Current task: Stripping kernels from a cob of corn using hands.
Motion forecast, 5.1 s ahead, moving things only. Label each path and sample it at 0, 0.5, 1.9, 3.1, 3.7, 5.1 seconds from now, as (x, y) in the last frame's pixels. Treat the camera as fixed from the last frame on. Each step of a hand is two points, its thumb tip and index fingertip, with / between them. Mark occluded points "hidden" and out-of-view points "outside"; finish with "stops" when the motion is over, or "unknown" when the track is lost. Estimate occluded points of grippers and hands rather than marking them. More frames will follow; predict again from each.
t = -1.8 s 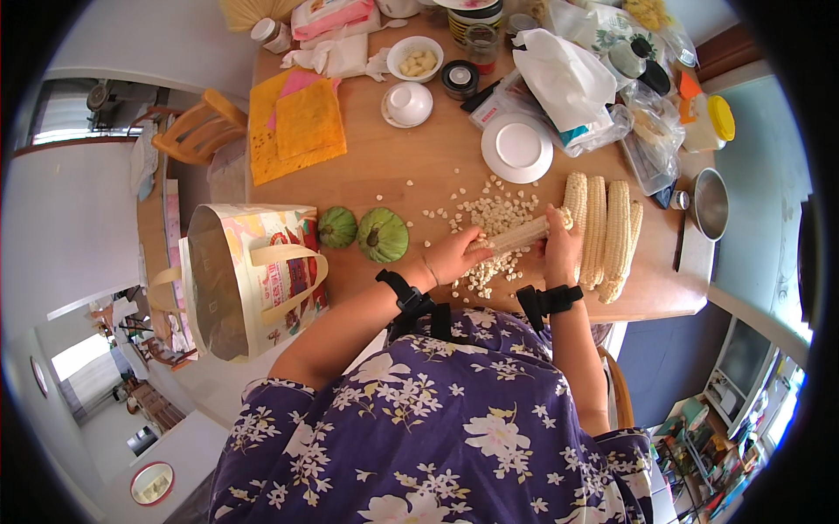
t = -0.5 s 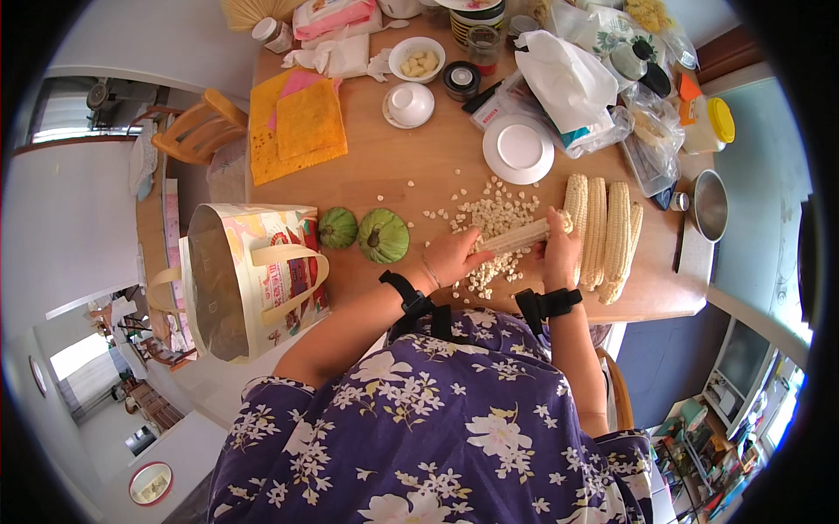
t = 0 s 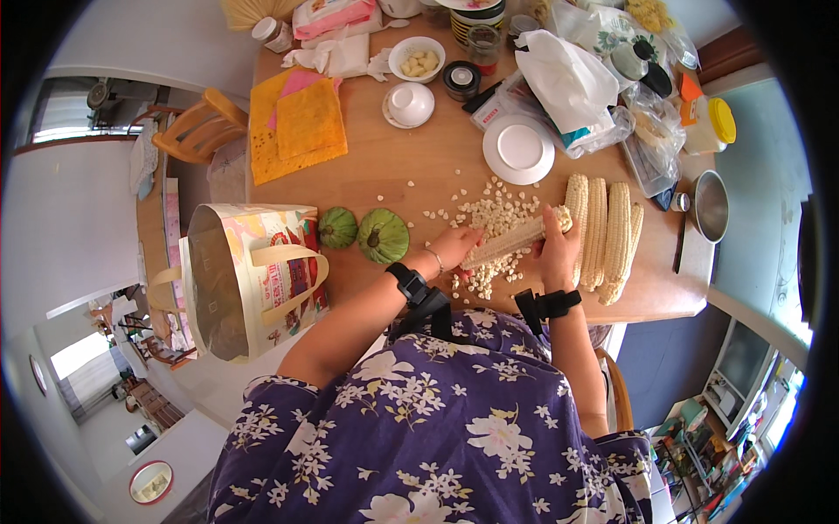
partly stripped corn cob: (516, 238) (525, 232) stops
left hand: (481, 232)/(482, 243) (491, 255)/(488, 242) (495, 257)/(494, 257) (501, 276)/(496, 255) (497, 265)/(497, 264) (488, 268)/(490, 259)
right hand: (549, 208)/(552, 218) (532, 217)/(530, 226) (523, 222)/(524, 228) (519, 223)/(522, 228) (527, 221)/(525, 224) (518, 222)/(525, 224)

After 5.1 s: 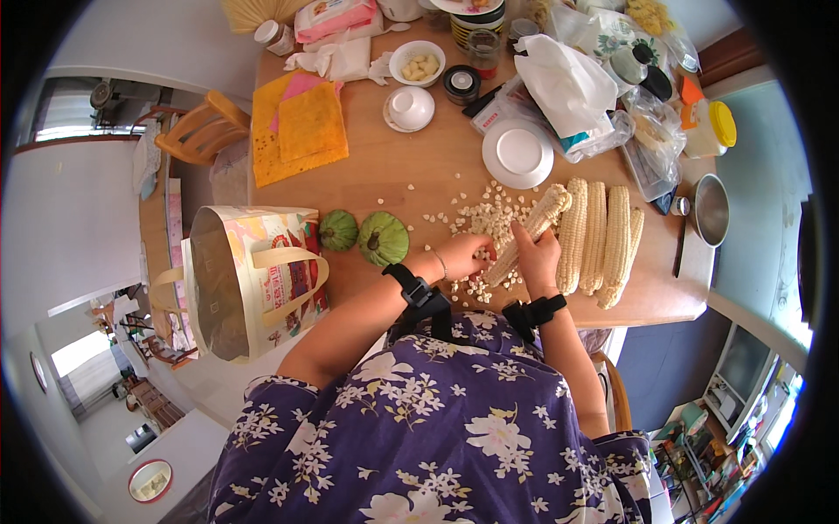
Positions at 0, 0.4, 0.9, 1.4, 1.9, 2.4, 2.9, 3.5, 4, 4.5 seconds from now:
partly stripped corn cob: (527, 234) (528, 248) (502, 241) (499, 242) (488, 238) (491, 241) (492, 233) (496, 236) (524, 233) (512, 241)
left hand: (487, 271)/(488, 263) (479, 253)/(486, 246) (508, 238)/(491, 209) (495, 224)/(488, 211) (485, 206)/(477, 214) (483, 209)/(478, 218) (473, 206)/(481, 219) (473, 217)/(480, 213) (478, 233)/(482, 225) (484, 233)/(483, 227)
right hand: (516, 225)/(524, 228) (513, 245)/(526, 252) (493, 252)/(509, 246) (484, 252)/(488, 242) (481, 252)/(493, 244) (481, 253)/(489, 244) (486, 253)/(498, 243) (487, 257)/(498, 245) (510, 247)/(522, 232) (501, 262)/(510, 249)

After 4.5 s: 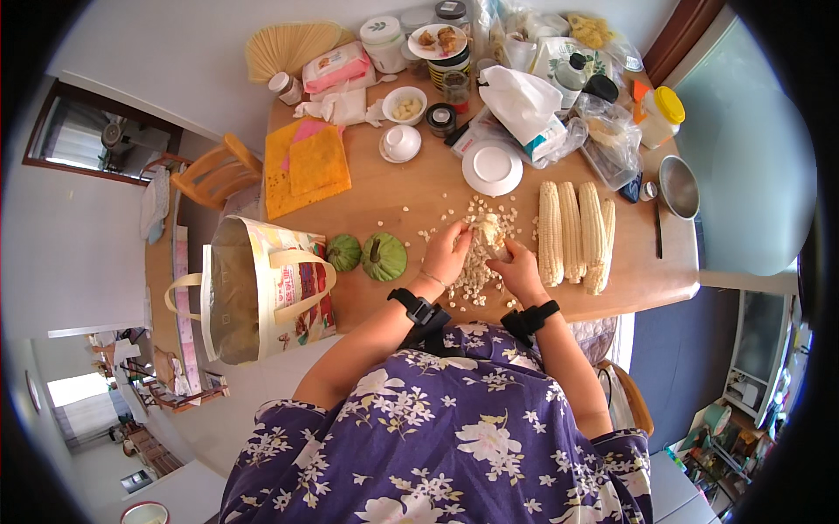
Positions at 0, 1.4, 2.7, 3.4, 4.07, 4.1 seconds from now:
partly stripped corn cob: (497, 242) (483, 262) (374, 362) hidden hidden hidden
left hand: (470, 235)/(469, 233) (446, 289)/(454, 265) (375, 376)/(374, 383) (367, 373)/(370, 373) (381, 412)/(385, 410) (381, 412)/(385, 410)
right hand: (489, 263)/(497, 251) (470, 271)/(473, 246) (445, 312)/(446, 310) (412, 344)/(414, 344) (391, 348)/(390, 345) (392, 350)/(393, 348)

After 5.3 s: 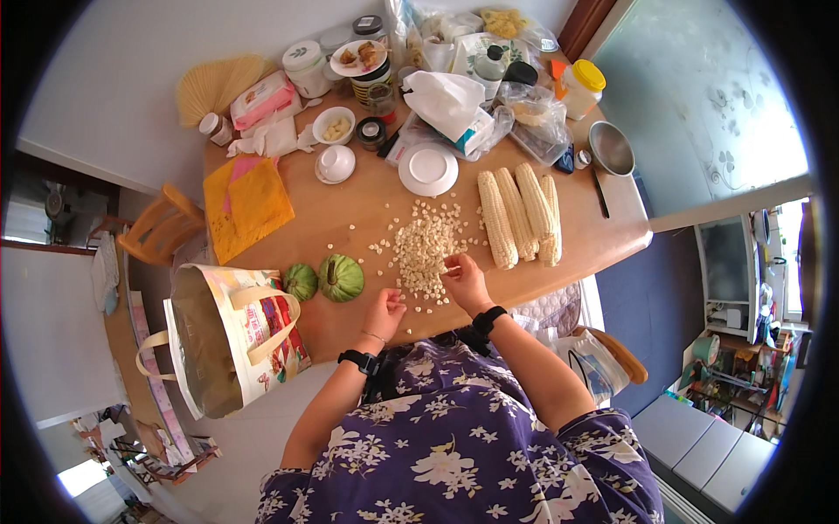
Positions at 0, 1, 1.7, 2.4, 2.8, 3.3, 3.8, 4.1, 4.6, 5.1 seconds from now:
left hand: (401, 308)/(393, 298) (378, 287)/(366, 271) (385, 268)/(365, 249) (391, 250)/(374, 229) (406, 235)/(397, 210) (419, 237)/(426, 219) (402, 237)/(396, 214) (389, 248)/(381, 224) (346, 257)/(337, 243) (412, 242)/(412, 234)
right hand: (448, 277)/(452, 267) (464, 275)/(474, 252) (460, 259)/(470, 232) (450, 249)/(465, 221) (439, 228)/(453, 201) (435, 237)/(434, 217) (447, 243)/(458, 215) (446, 221)/(456, 194) (453, 239)/(464, 214) (461, 248)/(476, 225)

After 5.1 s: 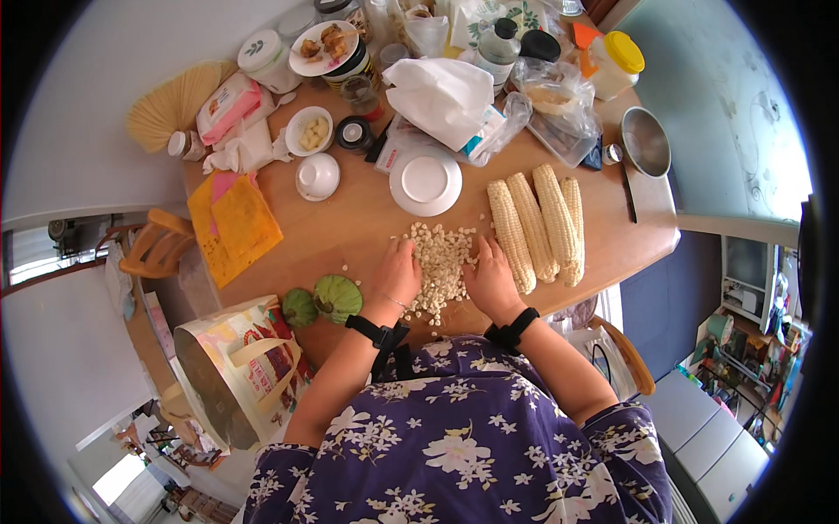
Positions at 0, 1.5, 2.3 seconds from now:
left hand: (414, 261)/(413, 252) (424, 279)/(425, 254) (385, 299)/(378, 277)
right hand: (469, 267)/(486, 238) (453, 265)/(463, 229) (479, 266)/(478, 251)

